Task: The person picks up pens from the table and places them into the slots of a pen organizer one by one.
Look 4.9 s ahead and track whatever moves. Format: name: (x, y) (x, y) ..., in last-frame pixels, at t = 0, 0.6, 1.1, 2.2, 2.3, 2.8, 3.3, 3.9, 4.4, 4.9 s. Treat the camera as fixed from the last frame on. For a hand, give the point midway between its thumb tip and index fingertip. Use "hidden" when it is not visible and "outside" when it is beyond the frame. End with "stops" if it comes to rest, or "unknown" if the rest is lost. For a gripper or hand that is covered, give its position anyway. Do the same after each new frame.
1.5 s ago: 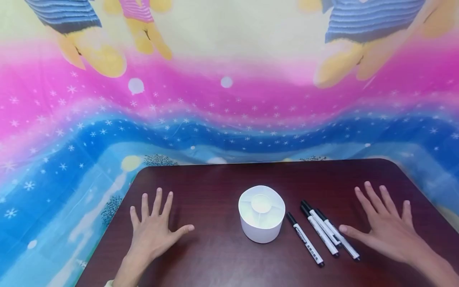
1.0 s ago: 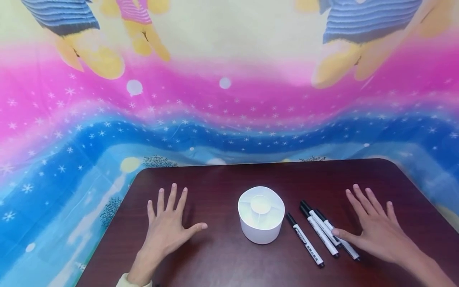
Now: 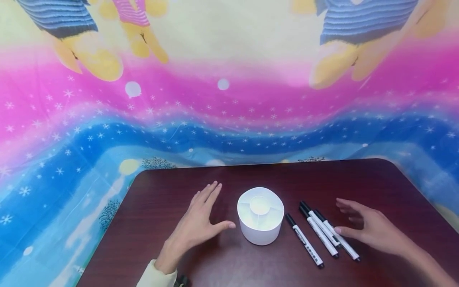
white marker with black cap: (338, 235) (338, 235) (338, 235) (339, 227) (337, 226) (331, 219) (315, 199) (301, 188) (292, 186) (284, 190)
left hand: (230, 204) (244, 208) (250, 211) (250, 212) (250, 212) (248, 210) (250, 213) stops
right hand: (339, 215) (338, 221) (336, 223) (338, 218) (337, 217) (331, 210) (318, 193) (307, 181) (299, 179) (292, 183)

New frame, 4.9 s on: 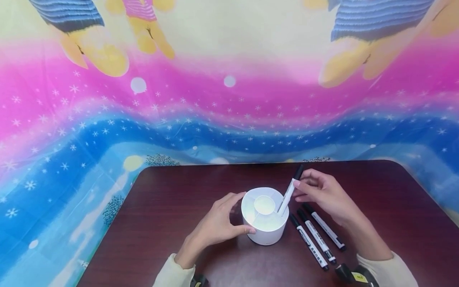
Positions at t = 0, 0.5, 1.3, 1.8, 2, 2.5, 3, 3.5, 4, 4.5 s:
white marker with black cap: (290, 191) (286, 194) (281, 196) (253, 192) stops
right hand: (298, 184) (293, 186) (284, 191) (293, 184) (299, 181) (314, 191) (322, 201) (325, 208) (320, 216) (322, 208)

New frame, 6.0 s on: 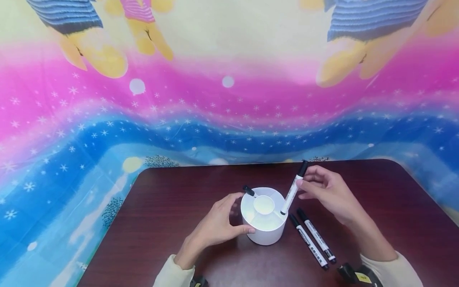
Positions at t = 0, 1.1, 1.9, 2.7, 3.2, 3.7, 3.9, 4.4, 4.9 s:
white marker with black cap: (294, 189) (282, 195) (248, 194) stops
right hand: (301, 180) (286, 188) (289, 185) (311, 191) (317, 207) (318, 216) (316, 219) stops

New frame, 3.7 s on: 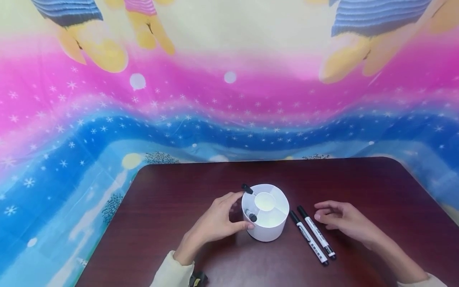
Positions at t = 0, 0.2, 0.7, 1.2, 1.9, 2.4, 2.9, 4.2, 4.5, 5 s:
white marker with black cap: (317, 233) (317, 233) (316, 232) (318, 229) (310, 202) (304, 186) (297, 180) (287, 186) (284, 187) (280, 190)
right hand: (318, 213) (316, 215) (311, 219) (313, 217) (309, 192) (310, 175) (305, 170) (292, 177) (290, 178) (284, 183)

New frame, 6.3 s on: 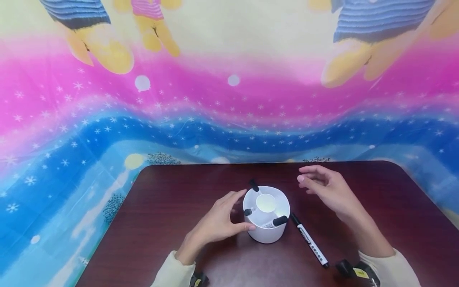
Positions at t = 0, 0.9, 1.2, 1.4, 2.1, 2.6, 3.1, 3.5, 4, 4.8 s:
white marker with black cap: (310, 240) (310, 240) (310, 240) (310, 240) (310, 240) (310, 241) (314, 226) (310, 203) (304, 187) (293, 186)
right hand: (301, 175) (314, 205) (315, 212) (313, 216) (308, 224) (304, 230) (312, 215) (312, 191) (310, 176) (300, 175)

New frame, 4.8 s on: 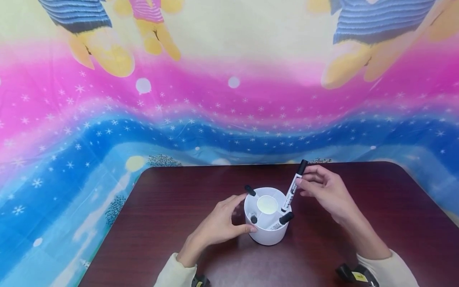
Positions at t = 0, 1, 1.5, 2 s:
white marker with black cap: (294, 187) (286, 192) (284, 194) (280, 198)
right hand: (301, 177) (291, 183) (287, 188) (292, 183)

